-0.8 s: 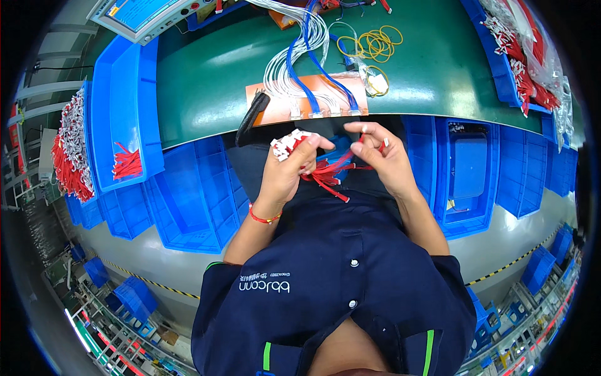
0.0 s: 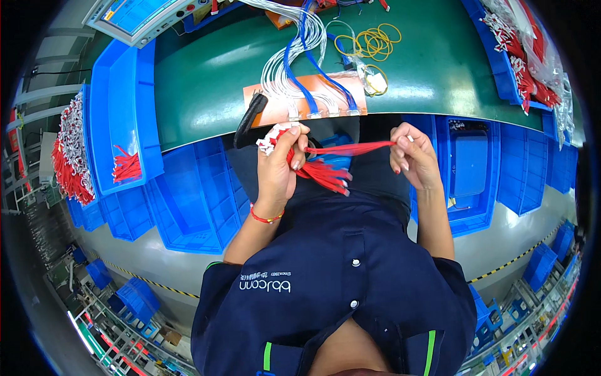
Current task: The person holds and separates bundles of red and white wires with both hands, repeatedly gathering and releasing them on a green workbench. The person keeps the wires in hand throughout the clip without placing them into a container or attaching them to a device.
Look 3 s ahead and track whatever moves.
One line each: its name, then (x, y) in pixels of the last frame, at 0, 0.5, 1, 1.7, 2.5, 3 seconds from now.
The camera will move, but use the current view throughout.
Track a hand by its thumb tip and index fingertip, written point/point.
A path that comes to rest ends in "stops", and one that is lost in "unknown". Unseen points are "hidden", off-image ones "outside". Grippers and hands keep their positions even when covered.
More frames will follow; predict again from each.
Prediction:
bundle of red wires with white connectors: (299, 162) (295, 156) (300, 155) (300, 154) (293, 156) (276, 162)
single red wire harness with white connectors: (349, 149) (327, 155) (332, 153) (335, 154) (333, 154) (323, 168)
left hand: (292, 129)/(305, 130) (292, 128)/(304, 127) (291, 126)/(304, 125) (290, 126)/(303, 124) (297, 122)/(312, 124) (275, 136)/(293, 148)
right hand: (400, 141)/(389, 138) (357, 140)/(348, 141) (358, 128)/(347, 128) (358, 120)/(345, 124) (360, 123)/(345, 125) (355, 148)/(343, 148)

